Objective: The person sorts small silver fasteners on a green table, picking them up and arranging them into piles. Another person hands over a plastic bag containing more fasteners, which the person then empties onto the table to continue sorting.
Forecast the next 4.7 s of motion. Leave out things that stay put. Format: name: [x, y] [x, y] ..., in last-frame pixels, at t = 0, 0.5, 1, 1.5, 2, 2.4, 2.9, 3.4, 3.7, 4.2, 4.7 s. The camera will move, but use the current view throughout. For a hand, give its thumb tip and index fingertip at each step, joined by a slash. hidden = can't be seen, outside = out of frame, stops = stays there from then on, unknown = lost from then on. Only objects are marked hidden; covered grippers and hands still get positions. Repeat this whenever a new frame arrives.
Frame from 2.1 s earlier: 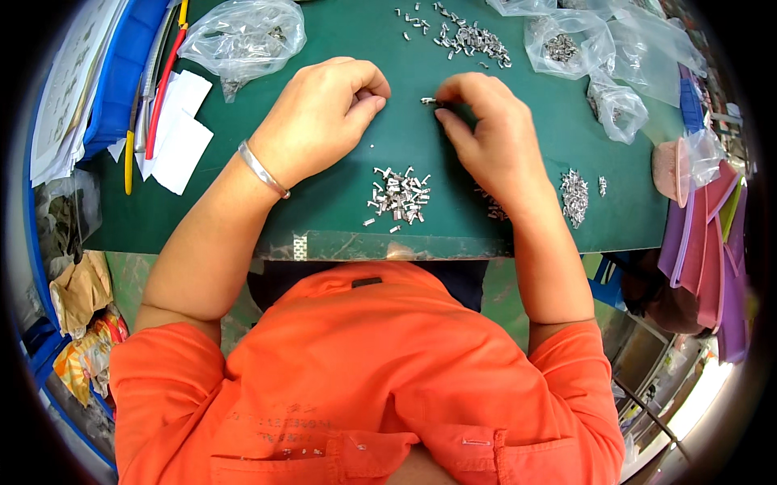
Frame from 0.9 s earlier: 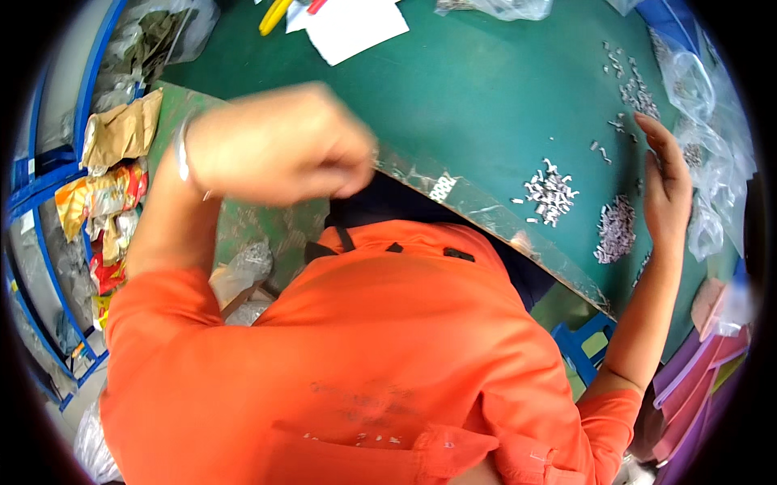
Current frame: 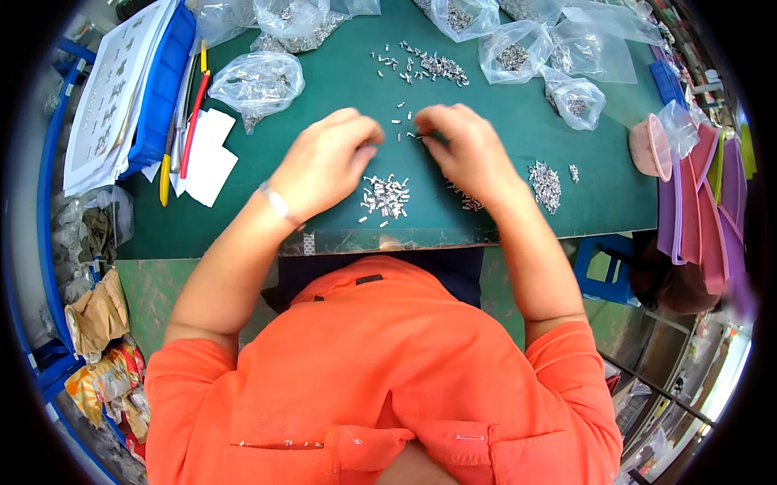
small silver fastener: hidden hidden hidden [443, 117] [437, 123] [411, 109] hidden hidden hidden hidden hidden
left hand: [367, 152]/[372, 143] [379, 134]/[385, 127] [410, 125]/[415, 118] [416, 120]/[420, 111] [429, 131]/[427, 124] [407, 115]/[404, 109] [393, 118]/[390, 113] [407, 134]/[406, 127] [412, 154]/[414, 149] [417, 134]/[418, 126] [376, 124]/[393, 100]
right hand: [434, 134]/[428, 120] [432, 119]/[425, 105] [455, 119]/[453, 106] [447, 124]/[458, 101] [444, 127]/[456, 99] [453, 122]/[457, 101] [427, 122]/[428, 105] [423, 132]/[434, 94] [430, 158]/[435, 146] [553, 194]/[555, 189] [428, 125]/[417, 113]

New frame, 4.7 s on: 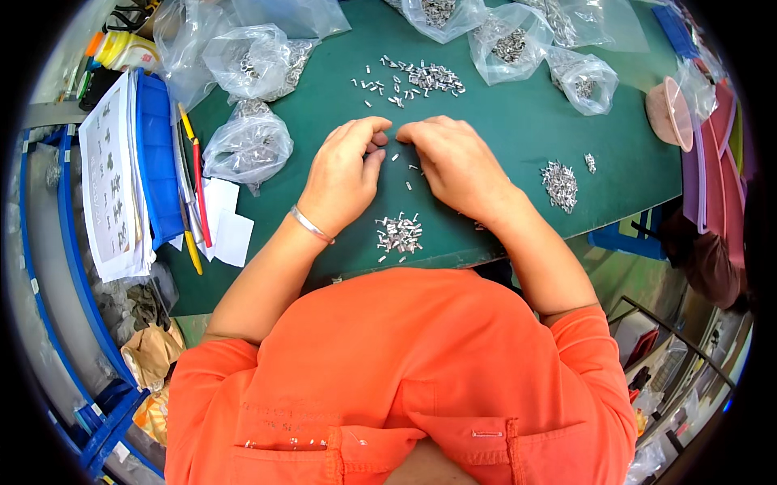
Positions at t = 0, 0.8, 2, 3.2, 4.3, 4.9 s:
left hand: [375, 153]/[386, 126] [365, 114]/[368, 94] [390, 92]/[386, 89] [384, 120]/[397, 112] [395, 128]/[399, 121] [404, 136]/[407, 124]
right hand: [429, 147]/[414, 138] [415, 151]/[401, 145] [412, 83]/[408, 79] [416, 128]/[419, 107] [418, 137]/[425, 104] [420, 141]/[421, 125]

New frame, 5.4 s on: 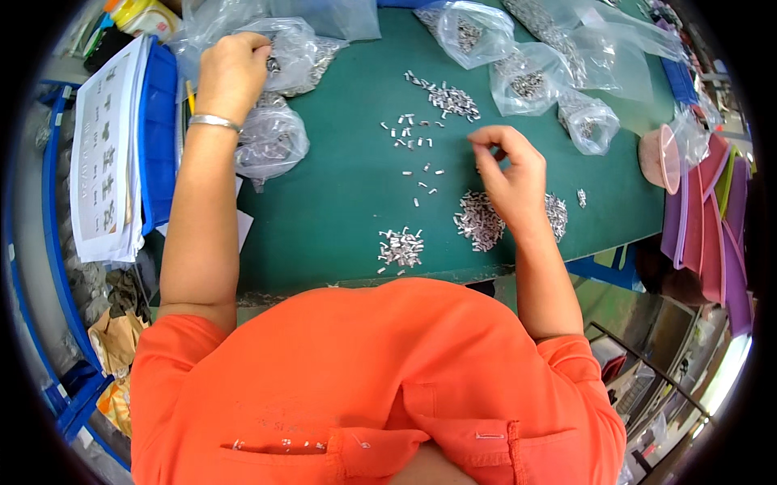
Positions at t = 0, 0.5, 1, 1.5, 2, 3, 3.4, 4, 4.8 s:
left hand: [268, 45]/[263, 39] [412, 134]/[414, 119] [288, 35]/[287, 25] [397, 133]/[404, 121] [398, 142]/[401, 137] [409, 142]/[416, 136] [410, 146]/[415, 141] [394, 136]/[403, 129] [400, 139]/[398, 130]
right hand: [478, 145]/[478, 137] [438, 132]/[441, 120] [476, 127]/[472, 116] [446, 143]/[442, 133] [431, 145]/[430, 135] [446, 154]/[442, 143] [453, 157]/[452, 146] [467, 159]/[467, 148] [468, 150]/[468, 140]

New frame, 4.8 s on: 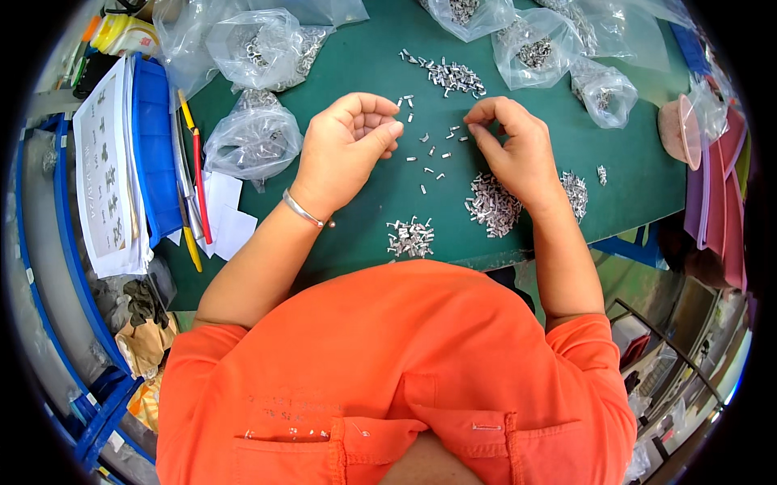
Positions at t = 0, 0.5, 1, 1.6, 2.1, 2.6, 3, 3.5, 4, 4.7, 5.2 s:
left hand: [399, 123]/[396, 113] [418, 147]/[420, 130] [413, 157]/[417, 137] [409, 195]/[413, 181] [401, 221]/[401, 216] [400, 227]/[400, 223] [395, 214]/[395, 209] [402, 165]/[401, 160] [253, 34]/[254, 25] [413, 136]/[419, 132] [416, 137]/[422, 132]
right hand: [474, 128]/[474, 117] [460, 136]/[457, 123] [474, 136]/[477, 123] [471, 174]/[484, 152] [456, 187]/[458, 187] [441, 212]/[440, 210] [435, 141]/[430, 139] [431, 172]/[434, 164] [476, 140]/[469, 131] [475, 131]/[470, 121] [475, 125]/[478, 115]

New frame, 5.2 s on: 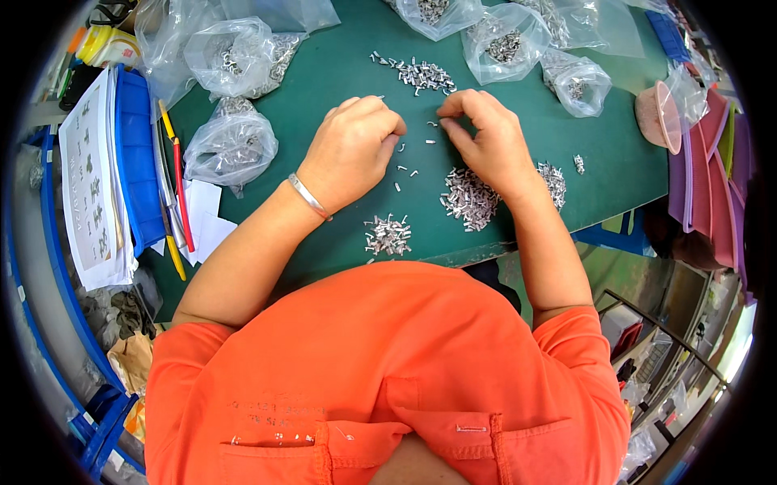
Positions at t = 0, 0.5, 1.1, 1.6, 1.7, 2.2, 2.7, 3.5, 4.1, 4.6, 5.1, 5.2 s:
left hand: [390, 136]/[395, 131] [377, 144]/[382, 139] [374, 146]/[381, 140] [378, 152]/[384, 147] [383, 154]/[389, 149] [375, 153]/[380, 148] [376, 152]/[379, 148] [378, 136]/[383, 131] [392, 169]/[399, 162] [377, 159]/[382, 153] [394, 149]/[402, 143] [392, 148]/[400, 143]
right hand: [449, 122]/[450, 112] [550, 143]/[553, 134] [555, 171]/[553, 165] [472, 148]/[467, 144] [474, 152]/[468, 148] [593, 90]/[595, 86] [446, 143]/[448, 138] [456, 177]/[458, 171] [442, 163]/[441, 160] [455, 143]/[453, 135] [522, 160]/[523, 152] [505, 155]/[503, 149]

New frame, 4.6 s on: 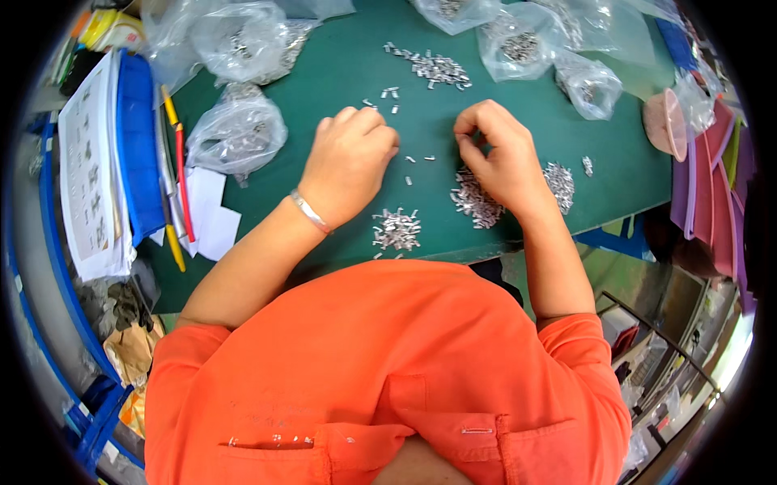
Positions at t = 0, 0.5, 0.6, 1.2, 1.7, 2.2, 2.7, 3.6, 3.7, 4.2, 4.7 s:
small silver fastener: hidden hidden hidden hidden hidden hidden [439, 156] [446, 164] [447, 164] [500, 182] hidden
left hand: [384, 151]/[389, 145] [402, 141]/[410, 136] [400, 141]/[408, 135] [391, 142]/[397, 137] [383, 138]/[389, 134] [404, 143]/[409, 135] [431, 157]/[430, 149] [441, 159]/[433, 148] [441, 160]/[435, 150] [385, 142]/[388, 135] [380, 147]/[389, 140]
right hand: [464, 137]/[463, 129] [530, 157]/[531, 149] [513, 152]/[512, 146] [560, 155]/[564, 154] [474, 162]/[476, 159] [444, 158]/[443, 157] [481, 165]/[483, 159] [451, 169]/[462, 158] [453, 168]/[464, 159] [509, 181]/[511, 172] [412, 183]/[413, 181]

